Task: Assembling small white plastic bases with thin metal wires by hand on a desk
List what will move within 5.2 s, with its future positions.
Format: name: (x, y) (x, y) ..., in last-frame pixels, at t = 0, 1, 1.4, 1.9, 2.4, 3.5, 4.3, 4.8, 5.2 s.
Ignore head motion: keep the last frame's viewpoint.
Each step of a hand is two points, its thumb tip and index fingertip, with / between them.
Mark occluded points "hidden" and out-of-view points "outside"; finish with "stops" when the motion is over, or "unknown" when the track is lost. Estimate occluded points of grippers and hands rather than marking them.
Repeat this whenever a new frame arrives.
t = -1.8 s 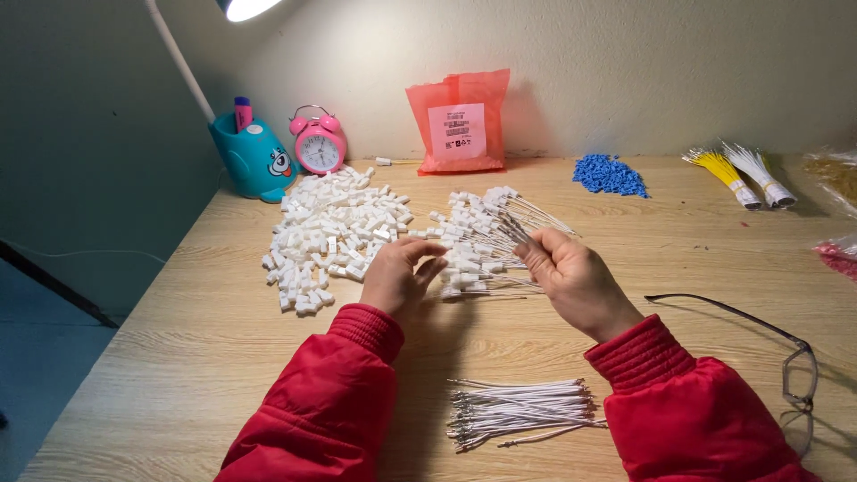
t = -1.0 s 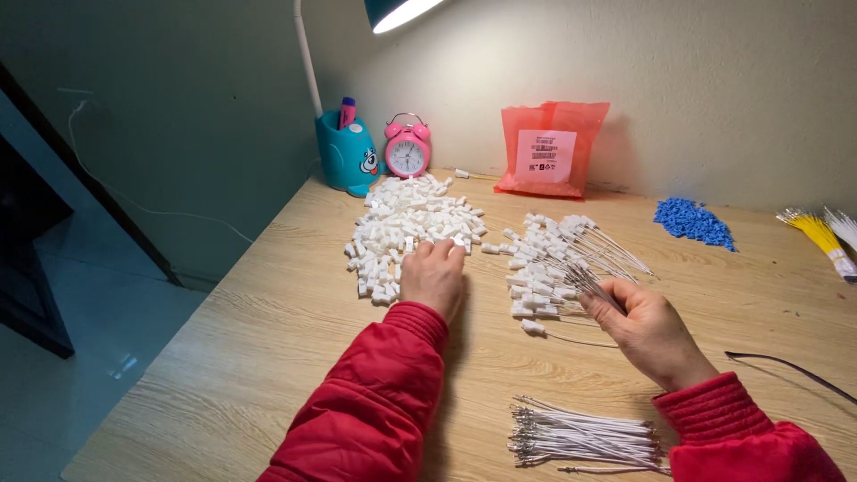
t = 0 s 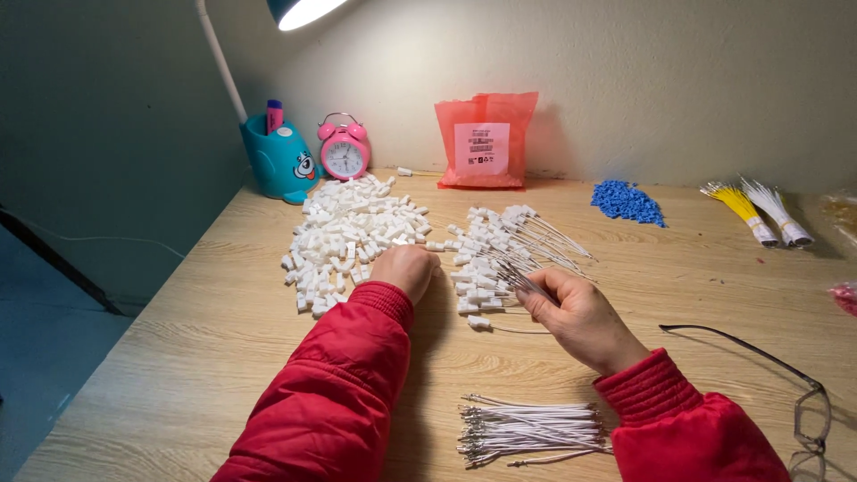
small white plastic base: (450, 273) (485, 290) (486, 292) (487, 295) (493, 300) hidden hidden hidden hidden
left hand: (429, 267)/(431, 272) (493, 295)/(492, 297) (477, 290)/(483, 287) (482, 288)/(491, 291) (486, 294)/(492, 297) (414, 288)/(403, 284) (491, 299)/(495, 295) (490, 299)/(494, 298) (482, 297)/(492, 287)
right hand: (521, 293)/(518, 295) (510, 308)/(510, 308) (522, 299)/(520, 304) (521, 308)/(519, 311) (515, 310)/(512, 310) (535, 280)/(525, 282) (512, 289)/(510, 308) (512, 298)/(511, 301) (518, 302)/(517, 303)

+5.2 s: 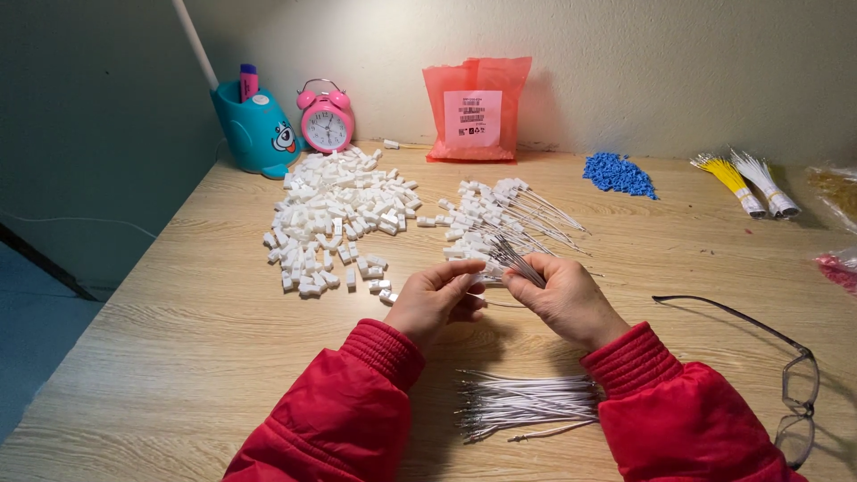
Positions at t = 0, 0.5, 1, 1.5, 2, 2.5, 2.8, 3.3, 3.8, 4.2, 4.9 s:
bundle of thin white wires: (516, 261) (513, 264) (509, 266) (504, 270) (500, 274) (506, 262) (512, 247) (501, 258) (492, 267) (494, 262) (522, 258)
small white plastic base: (388, 296) (388, 296) (388, 296) (388, 296) (388, 296) (385, 289) (383, 285) (428, 281) (479, 277) stops
left hand: (473, 277)/(483, 266) (470, 277)/(478, 271) (469, 273)/(479, 269) (474, 275)/(480, 272) (474, 275)/(478, 273) (448, 259)/(448, 241) (396, 299)/(400, 280) (450, 284)/(453, 259) (481, 279)/(483, 272) (479, 275)/(480, 275) (473, 277)/(474, 266)
right hand: (511, 281)/(510, 283) (510, 282)/(509, 284) (511, 278)/(507, 279) (505, 277)/(501, 280) (499, 281)/(499, 280) (509, 273)/(503, 275) (524, 258)/(513, 258) (505, 270)/(507, 292) (497, 279)/(498, 294) (498, 272)/(498, 295) (516, 270)/(511, 275)

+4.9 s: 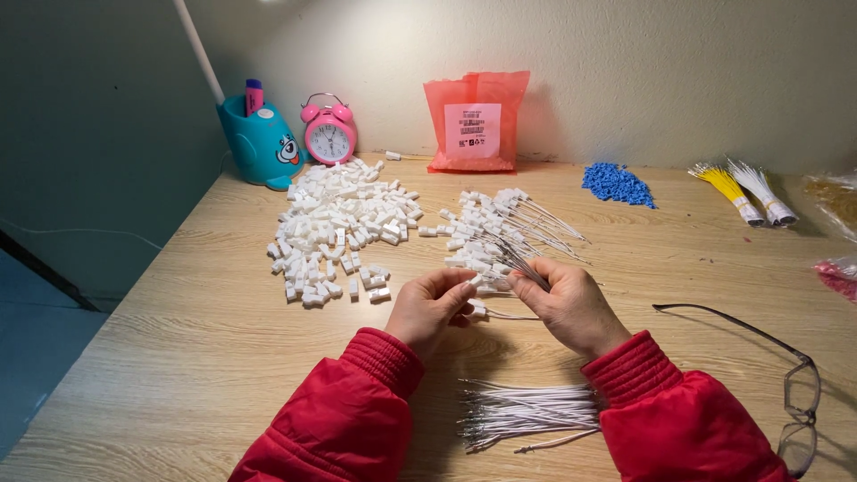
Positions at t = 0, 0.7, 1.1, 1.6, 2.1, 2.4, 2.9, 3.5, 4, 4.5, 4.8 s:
bundle of thin white wires: (522, 266) (520, 268) (518, 269) (512, 277) (508, 275) (507, 274) (505, 276) (506, 277) (501, 282) (498, 283) (506, 266)
left hand: (475, 286)/(475, 275) (473, 288)/(474, 271) (474, 289)/(474, 271) (476, 290)/(478, 278) (471, 288)/(475, 278) (472, 289)/(476, 278) (473, 289)/(477, 281) (470, 286)/(474, 279) (475, 290)/(477, 282) (480, 289)/(480, 281) (406, 283)/(408, 269)
right hand: (517, 278)/(512, 284) (514, 288)/(517, 296) (515, 289)/(518, 299) (511, 294)/(510, 303) (512, 287)/(510, 294) (511, 285)/(510, 292) (508, 290)/(507, 292) (508, 289)/(507, 294) (501, 292)/(502, 295) (502, 293)/(495, 293) (518, 274)/(508, 276)

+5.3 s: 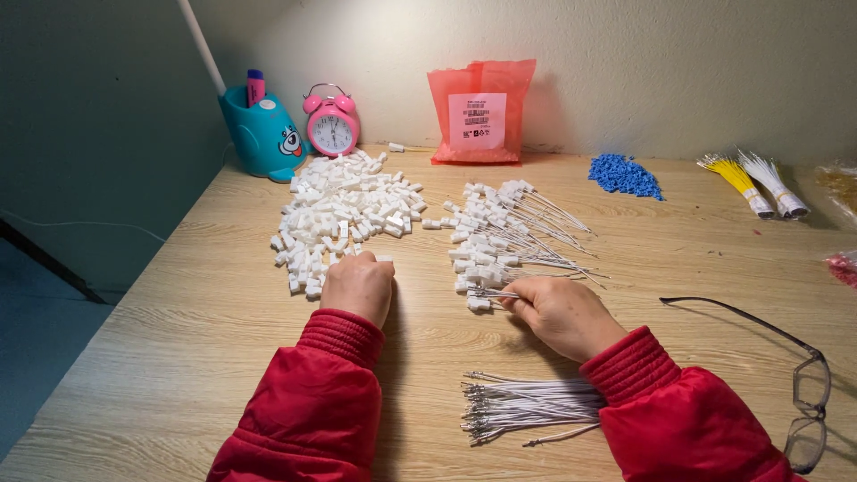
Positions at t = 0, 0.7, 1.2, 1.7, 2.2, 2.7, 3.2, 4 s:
bundle of thin white wires: (499, 293) (495, 280) (515, 269) (519, 264) (518, 265) (516, 267) (513, 272) (509, 273)
small white plastic base: hidden (482, 284) (481, 281) (478, 275) (469, 271) (476, 278) stops
left hand: (380, 280)/(386, 285) (482, 287)/(479, 278) (481, 284)/(481, 282) (473, 278)/(477, 269) (470, 278)/(469, 257) (479, 288)/(478, 268) stops
right hand: (511, 301)/(505, 308) (500, 288)/(499, 303) (506, 288)/(505, 289) (508, 281)/(507, 286) (512, 283)/(509, 286) (515, 287)/(515, 287) (513, 285)/(508, 284) (506, 287)/(500, 284)

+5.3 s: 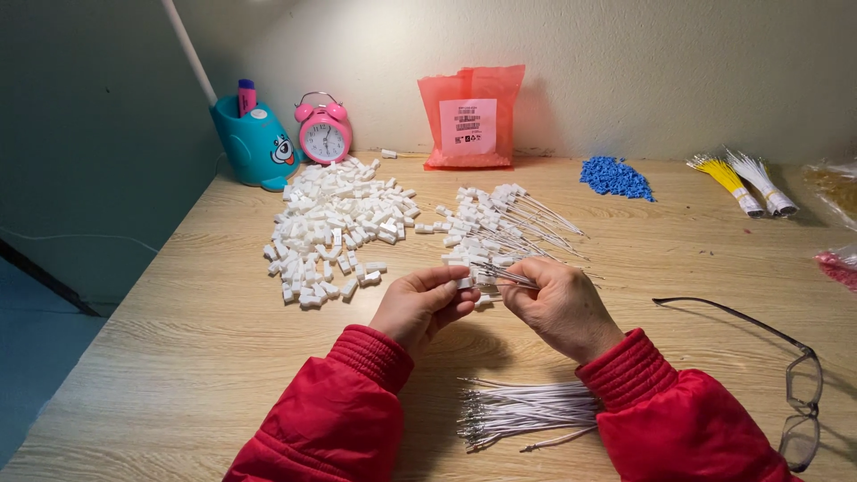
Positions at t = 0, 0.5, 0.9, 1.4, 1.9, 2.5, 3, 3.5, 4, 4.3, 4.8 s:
bundle of thin white wires: (506, 274) (507, 273) (507, 275) (503, 278) (500, 279) (499, 280) (537, 229) (497, 261) (489, 270) (489, 270) (510, 262)
left hand: (458, 286)/(466, 271) (460, 287)/(467, 273) (459, 288)/(468, 274) (463, 290)/(469, 275) (467, 290)/(473, 278) (472, 289)/(478, 278) (413, 258)/(417, 243) (393, 262)/(390, 262) (483, 282)/(486, 284) (481, 281)/(483, 279) (477, 278)/(480, 278)
right hand: (508, 289)/(503, 289) (510, 290)/(505, 289) (507, 292)/(506, 293) (499, 294)/(500, 295) (498, 296)/(496, 292) (496, 290)/(490, 289) (547, 244)/(536, 251) (505, 276)/(501, 290) (497, 284)/(496, 294) (498, 283)/(497, 297) (503, 281)/(505, 287)

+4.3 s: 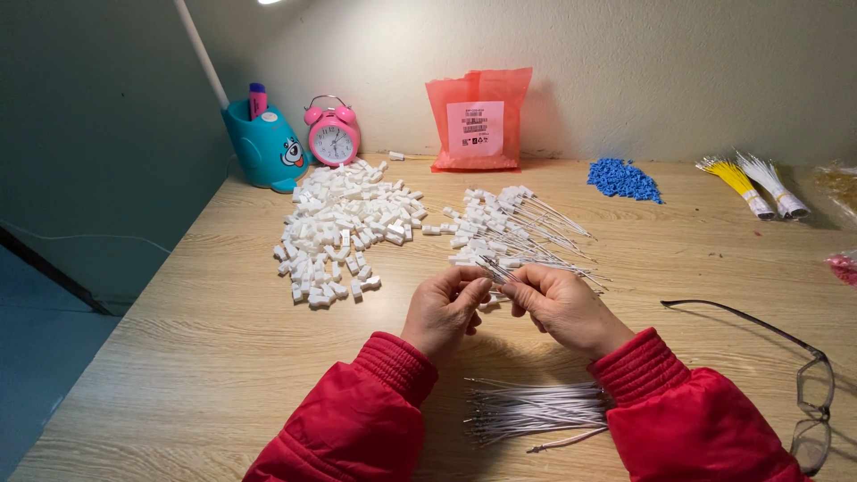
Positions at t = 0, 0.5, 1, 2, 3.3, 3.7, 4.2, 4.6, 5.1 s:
bundle of thin white wires: (495, 270) (517, 263) (520, 267) (526, 265) (505, 273) (519, 252) (499, 268) (499, 269) (514, 271)
small white plastic base: (487, 280) (487, 276) (476, 275) (476, 279) (471, 274) hidden hidden hidden hidden
left hand: (488, 281)/(489, 279) (483, 279)/(487, 279) (476, 283)/(481, 266) (466, 271)/(482, 276) (470, 270)/(474, 270) (373, 280)/(375, 282) (482, 282)/(487, 271) (475, 276)/(482, 272) (483, 280)/(490, 275)
right hand: (505, 283)/(504, 297) (510, 282)/(512, 288) (512, 288)/(511, 287) (519, 281)/(517, 283) (505, 285)/(499, 285) (530, 263)/(519, 264) (507, 278)/(506, 298) (507, 280)/(501, 290) (504, 281)/(501, 286)

